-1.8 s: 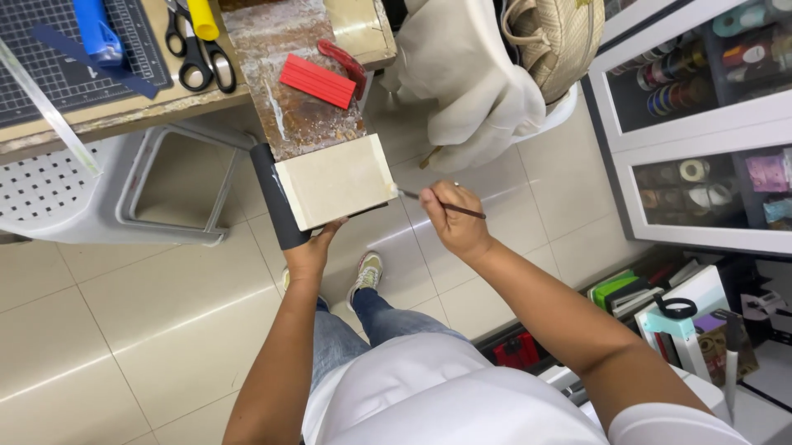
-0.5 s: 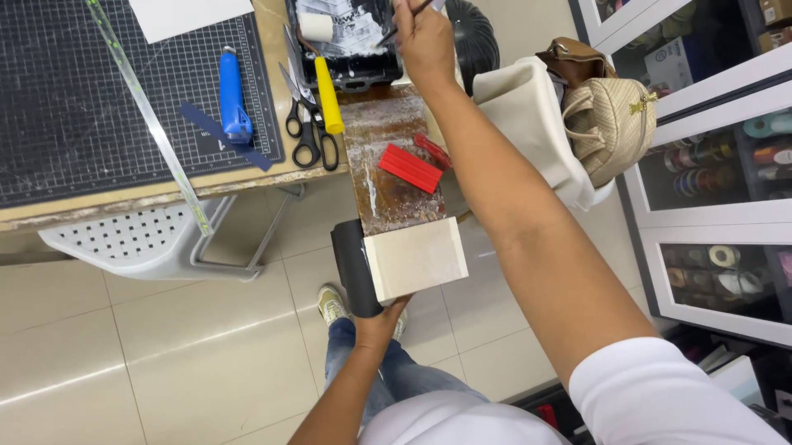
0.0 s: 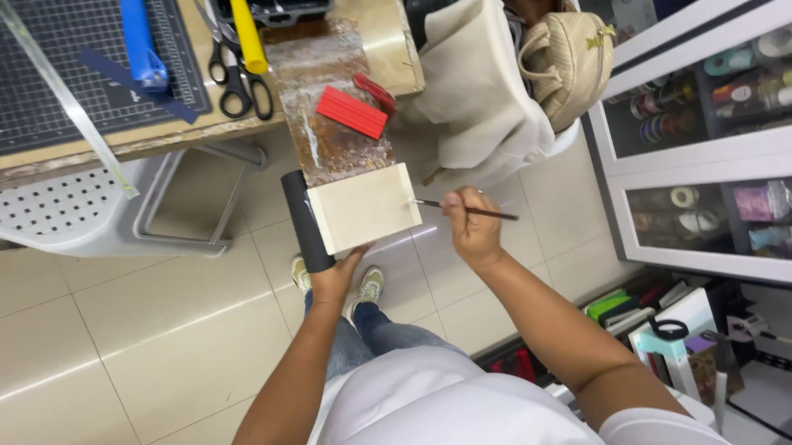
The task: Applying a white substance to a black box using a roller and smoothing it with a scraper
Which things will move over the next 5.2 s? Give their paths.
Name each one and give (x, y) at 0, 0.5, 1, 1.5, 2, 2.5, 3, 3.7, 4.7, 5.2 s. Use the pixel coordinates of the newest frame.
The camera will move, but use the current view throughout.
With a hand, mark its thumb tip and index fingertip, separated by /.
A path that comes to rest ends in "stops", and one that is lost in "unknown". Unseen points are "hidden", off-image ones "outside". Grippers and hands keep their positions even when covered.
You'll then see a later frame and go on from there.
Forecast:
cardboard box with black paper wrap: (354, 210) (355, 211) (356, 211) (356, 214) (355, 212) (355, 211) (354, 210) (356, 215) (328, 186) (409, 192)
thin dark-handled paintbrush: (464, 209) (470, 234) (474, 226) (466, 209) (452, 187) (451, 182) (475, 228) (484, 204) hidden hidden
left hand: (368, 246)/(332, 218) (374, 250)/(334, 220) (375, 254)/(335, 224) (374, 250)/(331, 219) (373, 251)/(332, 220) (371, 250)/(332, 220) (373, 247)/(330, 217) (368, 256)/(329, 227) (471, 294)/(457, 261) (330, 213)/(319, 188)
right hand: (452, 190)/(446, 209) (455, 218)/(454, 235) (461, 212)/(455, 228) (447, 193)/(448, 214) (441, 170)/(435, 188) (440, 165)/(434, 182) (462, 212)/(457, 233) (473, 184)/(462, 206) (443, 254)/(414, 191) (454, 188)/(450, 188)

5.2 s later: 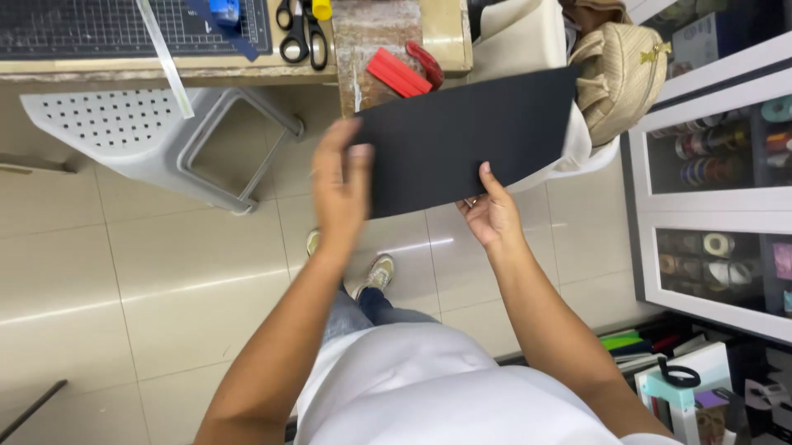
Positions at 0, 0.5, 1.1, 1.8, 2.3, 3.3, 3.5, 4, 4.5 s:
cardboard box with black paper wrap: (439, 151) (415, 167) (417, 167) (399, 168) (388, 173) (385, 158) (385, 162) (387, 159) (391, 159)
red plastic scraper: (398, 74) (398, 74) (398, 74) (398, 74) (392, 77) (362, 202) (349, 155) (358, 203) (360, 145)
left hand: (363, 148)/(357, 123) (341, 177)/(344, 166) (349, 176)/(344, 166) (388, 176)/(363, 143) (451, 191)/(449, 152) (354, 137)/(331, 129) (354, 137)/(330, 128) (355, 133)/(330, 121) (319, 131)/(328, 144)
right hand: (482, 161)/(478, 162) (478, 175)/(482, 185) (475, 175)/(482, 187) (472, 131)/(472, 137) (381, 87)/(398, 64) (363, 201)/(358, 196) (351, 158)/(345, 149) (358, 201)/(354, 194) (357, 155)/(365, 134)

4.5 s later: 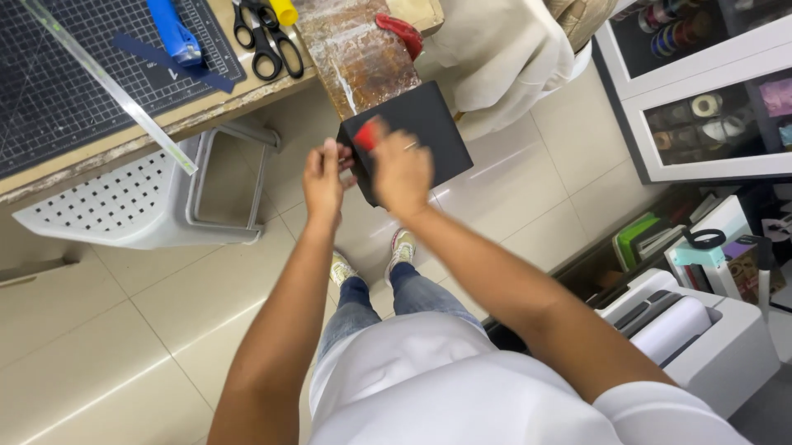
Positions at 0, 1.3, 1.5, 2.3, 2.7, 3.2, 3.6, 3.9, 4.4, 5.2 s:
red plastic scraper: (375, 138) (458, 150) (383, 191) (394, 129) (419, 107) (418, 153) (514, 146) (525, 153) (465, 160) (452, 163)
left hand: (330, 140)/(340, 149) (351, 158)/(355, 155) (354, 159)/(355, 155) (336, 154)/(348, 152) (335, 155)/(356, 152) (348, 150)/(359, 151) (397, 173)/(405, 149) (454, 132)/(461, 127) (428, 133)/(414, 98) (430, 184)/(400, 138)
right hand: (376, 149)/(377, 126) (451, 159)/(464, 136) (380, 199)/(381, 172) (397, 143)/(396, 122) (420, 120)/(421, 101) (419, 161)/(423, 149) (503, 157)/(517, 139) (519, 158)/(529, 140) (470, 160)/(457, 155) (462, 162)/(447, 157)

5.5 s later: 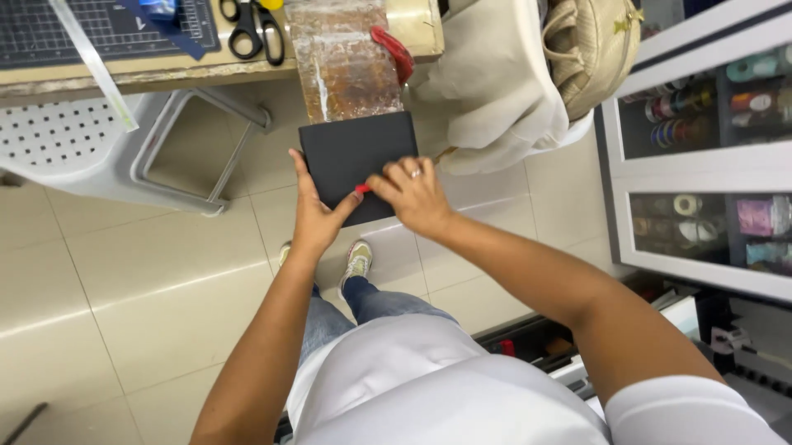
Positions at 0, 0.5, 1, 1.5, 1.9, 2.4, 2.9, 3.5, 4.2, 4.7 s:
red plastic scraper: (374, 187) (350, 162) (327, 137) (346, 131) (359, 131) (401, 163) (359, 185) (431, 176) (334, 201) (402, 145)
left hand: (368, 191)/(297, 144) (371, 197)/(307, 143) (366, 197)/(303, 148) (369, 194)/(304, 147) (372, 208)/(300, 146) (360, 215)/(304, 154) (360, 211)/(305, 151) (359, 210)/(303, 150) stops
right hand: (384, 174)/(373, 165) (357, 164)/(342, 155) (335, 140)/(323, 130) (348, 137)/(348, 126) (363, 140)/(357, 114) (400, 176)/(409, 147) (363, 198)/(364, 184) (429, 185)/(440, 170) (341, 202)/(330, 191) (403, 157)/(412, 122)

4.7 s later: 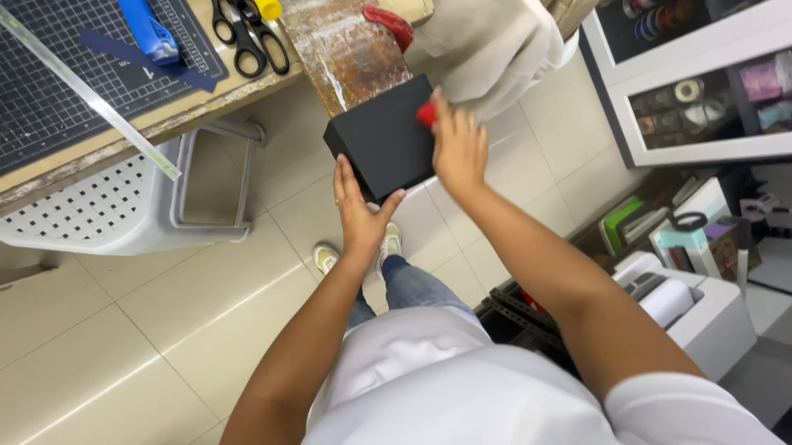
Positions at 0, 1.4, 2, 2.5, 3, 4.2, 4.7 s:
cardboard box with black paper wrap: (387, 137) (399, 138) stops
red plastic scraper: (432, 116) (358, 144) (418, 122) (392, 172) (474, 144) (442, 120) (439, 148)
left hand: (403, 195)/(340, 154) (384, 190)/(337, 153) (404, 192)/(340, 148) (391, 196)/(340, 151) (407, 192)/(344, 149) (427, 182)/(408, 139) (415, 190)/(376, 144)
right hand: (435, 127)/(437, 91) (345, 164)/(358, 123) (418, 137)/(428, 102) (396, 188)/(396, 155) (474, 158)/(479, 150) (448, 123)/(440, 116) (448, 144)/(435, 141)

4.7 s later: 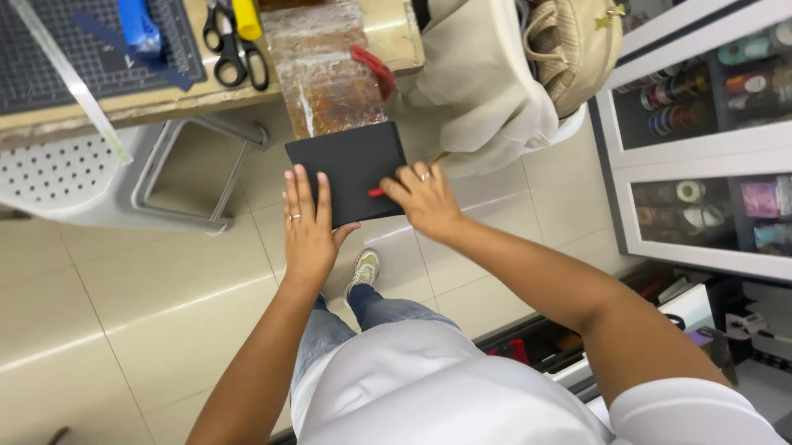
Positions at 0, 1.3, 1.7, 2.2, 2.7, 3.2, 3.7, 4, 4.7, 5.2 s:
red plastic scraper: (386, 192) (325, 148) (382, 135) (334, 144) (303, 141) (319, 155) (343, 171) (323, 208) (315, 220) (343, 212)
left hand: (358, 227)/(324, 174) (357, 225)/(282, 171) (358, 224)/(280, 172) (357, 223)/(278, 172) (359, 223)/(284, 172) (348, 223)/(289, 173) (346, 227)/(296, 178) (339, 227)/(294, 181) (334, 219)/(294, 182) (350, 227)/(289, 176)
right hand: (396, 191)/(384, 184) (332, 151)/(324, 144) (381, 140)/(383, 127) (338, 149)/(338, 138) (309, 147)/(289, 133) (324, 168)/(323, 139) (346, 186)/(353, 159) (322, 220)/(328, 191) (315, 230)/(319, 204) (342, 225)/(345, 201)

